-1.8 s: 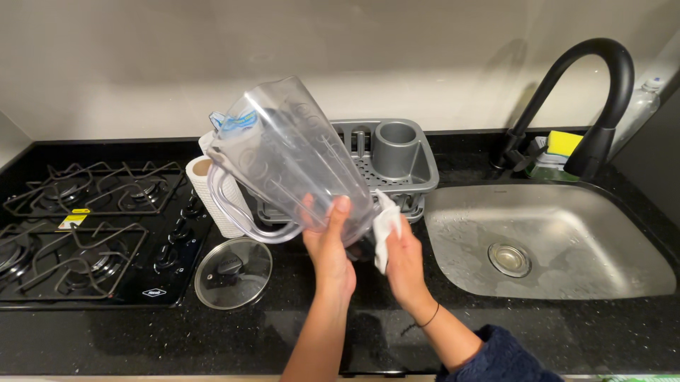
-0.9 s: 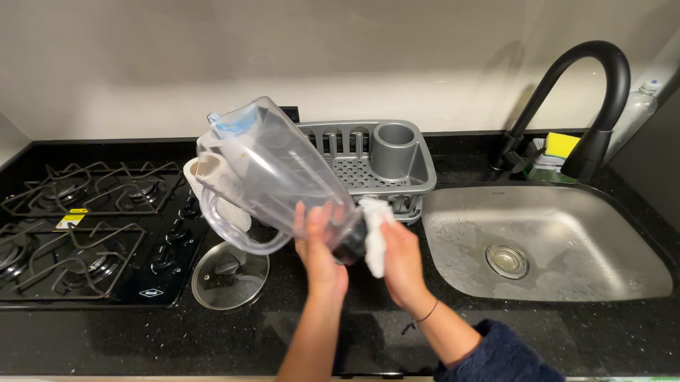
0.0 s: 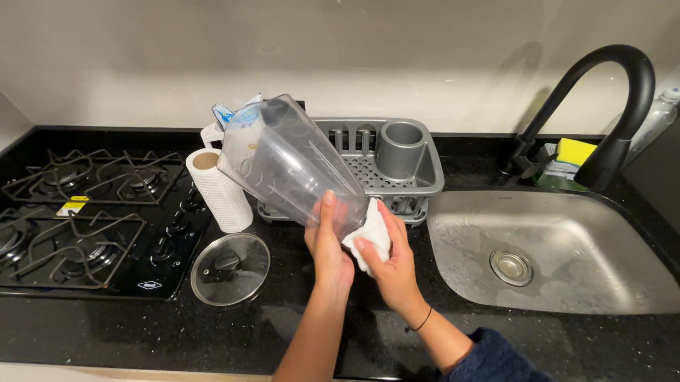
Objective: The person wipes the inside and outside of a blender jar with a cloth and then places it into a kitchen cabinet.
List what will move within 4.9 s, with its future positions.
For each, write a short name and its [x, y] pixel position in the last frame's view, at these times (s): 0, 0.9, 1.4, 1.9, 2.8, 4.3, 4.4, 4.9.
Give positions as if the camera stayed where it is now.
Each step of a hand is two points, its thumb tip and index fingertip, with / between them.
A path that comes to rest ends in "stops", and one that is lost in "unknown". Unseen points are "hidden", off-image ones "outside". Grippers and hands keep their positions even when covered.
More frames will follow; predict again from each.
clear plastic blender jar: [297, 170] [282, 179] [270, 168] [297, 158] [279, 175] [293, 170] [293, 172] [302, 188]
white wiping cloth: [370, 235] [388, 232] [376, 235] [381, 241] [381, 248] [383, 246] [380, 250] [400, 227]
left hand: [333, 194]/[327, 199] [308, 205]/[300, 204] [308, 214]/[296, 190] [316, 215]/[314, 183] [315, 199]/[282, 201] [330, 204]/[285, 189] [330, 204]/[286, 190] [281, 206]/[309, 200]
right hand: [360, 239]/[382, 202] [397, 219]/[377, 221] [370, 219]/[361, 226] [380, 213]/[361, 220] [401, 224]/[393, 204] [377, 203]/[361, 223] [380, 206]/[358, 225] [413, 207]/[389, 211]

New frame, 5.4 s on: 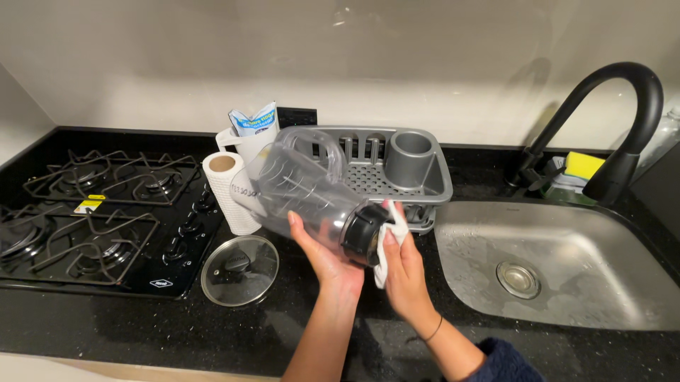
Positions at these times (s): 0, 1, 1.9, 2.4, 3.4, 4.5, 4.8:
clear plastic blender jar: [310, 196] [341, 212] [307, 223] [305, 224] [300, 227] [307, 235] [307, 235]
white wiping cloth: [391, 240] [406, 216] [368, 234] [364, 235] [386, 245] [379, 270] [373, 273]
left hand: [292, 217]/[332, 214] [352, 268]/[312, 210] [312, 278]/[287, 224] [307, 281]/[283, 227] [308, 284]/[269, 227] [294, 298]/[271, 280] [277, 300]/[271, 289]
right hand: [389, 235]/[399, 201] [415, 195]/[403, 188] [374, 219]/[369, 210] [370, 222]/[367, 213] [390, 233]/[386, 229] [362, 284]/[372, 256] [364, 277]/[368, 257]

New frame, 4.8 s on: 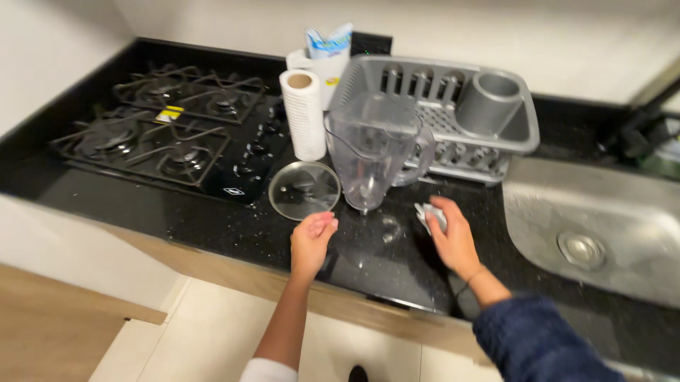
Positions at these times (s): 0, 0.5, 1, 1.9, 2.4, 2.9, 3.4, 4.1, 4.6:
white wiping cloth: [431, 215] [445, 219] stops
wooden cabinet door: [159, 250] [159, 250] [159, 250] [159, 250] [159, 250] [148, 242] [140, 242] [106, 255] [96, 263]
wooden cabinet door: [239, 276] [239, 276] [239, 276] [239, 276] [239, 276] [232, 269] [220, 269] [210, 277] [206, 293]
left hand: [338, 224]/[332, 214] [270, 268]/[272, 266] [140, 351]/[159, 346] [25, 256]/[26, 237] [109, 260]/[123, 231] [131, 245]/[137, 230] [120, 252]/[134, 228] [89, 283]/[93, 259] [73, 296]/[76, 286]
right hand: [426, 216]/[432, 198] [351, 246]/[345, 244] [206, 289]/[205, 286] [142, 256]/[148, 238] [161, 260]/[172, 240] [145, 237]/[167, 237] [136, 242]/[153, 221] [110, 288]/[128, 255] [109, 311]/[118, 297]

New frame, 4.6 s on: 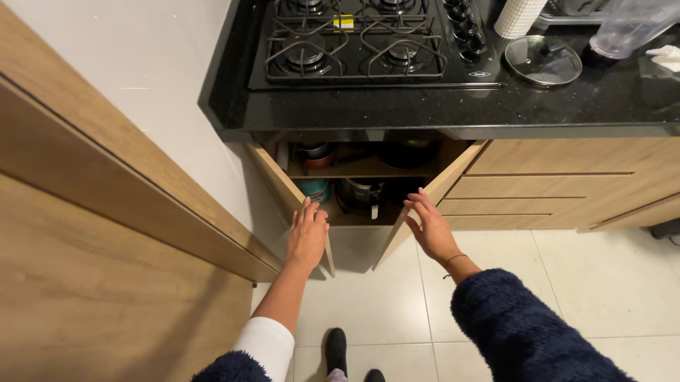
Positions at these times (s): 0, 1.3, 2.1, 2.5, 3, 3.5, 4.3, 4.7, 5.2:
clear plastic blender jar: [629, 25] [629, 25] [629, 25] [629, 25] [629, 25] [629, 25] [629, 25] outside [628, 4]
wooden cabinet door: [295, 207] [273, 225] [271, 228] [272, 231] [283, 203] stops
wooden cabinet door: [427, 202] [464, 220] [470, 229] [475, 218] stops
left hand: [328, 227]/[324, 218] [258, 256]/[254, 230] [265, 243]/[258, 222] [280, 210]/[279, 193] [380, 162]/[383, 142] [538, 136]/[540, 119] [675, 40]/[613, 13] outside outside
right hand: [402, 218]/[404, 204] [512, 246]/[512, 225] [527, 242]/[531, 220] [545, 218]/[548, 202] [620, 188]/[620, 175] outside outside outside outside

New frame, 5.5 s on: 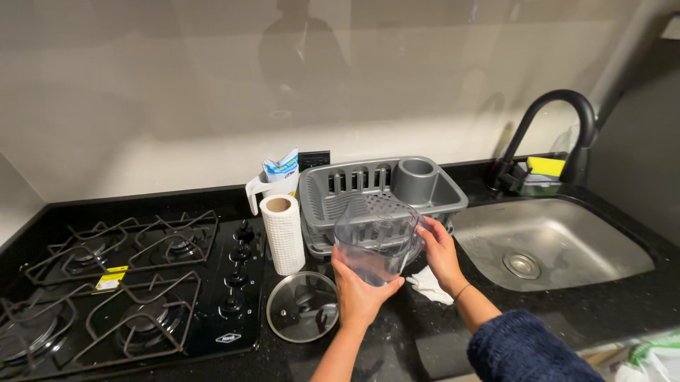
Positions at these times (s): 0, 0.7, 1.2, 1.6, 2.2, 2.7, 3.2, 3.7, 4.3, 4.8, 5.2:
clear plastic blender jar: [375, 242] [379, 275] [323, 349] outside outside outside outside outside outside outside outside
left hand: [402, 280]/[334, 247] [416, 329]/[333, 272] outside/[260, 351] outside outside outside outside outside outside outside outside
right hand: [419, 229]/[415, 220] [434, 248]/[434, 236] [393, 295]/[399, 283] [259, 348]/[265, 328] outside outside outside outside outside outside outside

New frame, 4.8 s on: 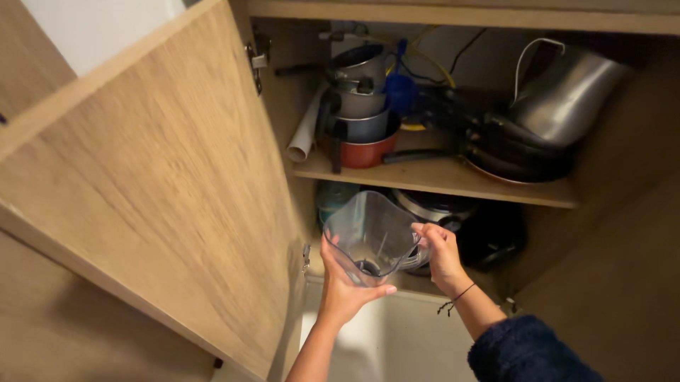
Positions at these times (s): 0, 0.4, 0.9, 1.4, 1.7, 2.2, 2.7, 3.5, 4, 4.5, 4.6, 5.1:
clear plastic blender jar: [370, 239] [373, 242] [386, 244] [398, 247] [401, 248] [406, 250] [398, 248] [354, 226] [347, 224] stops
small teal bucket: [335, 202] [335, 202] [335, 202] [344, 215] [343, 218] [348, 214] [350, 209] stops
left hand: [393, 289]/[324, 233] [374, 280]/[326, 235] [337, 248]/[328, 241] [350, 239]/[326, 231] [360, 254]/[340, 239] [362, 253]/[347, 233] [360, 234]/[342, 226] [322, 221]/[324, 217] [314, 216]/[321, 212] [317, 211]/[323, 208] [316, 208]/[322, 206] [315, 231]/[310, 227]
right hand: [421, 230]/[422, 241] [421, 232]/[416, 238] [430, 240]/[431, 253] [438, 243]/[439, 250] [443, 245]/[439, 247] [444, 248]/[443, 255] [438, 250]/[438, 252] [388, 229]/[385, 233] [376, 224]/[373, 230] [369, 221]/[369, 227] [367, 220]/[367, 227] [382, 210]/[379, 214]

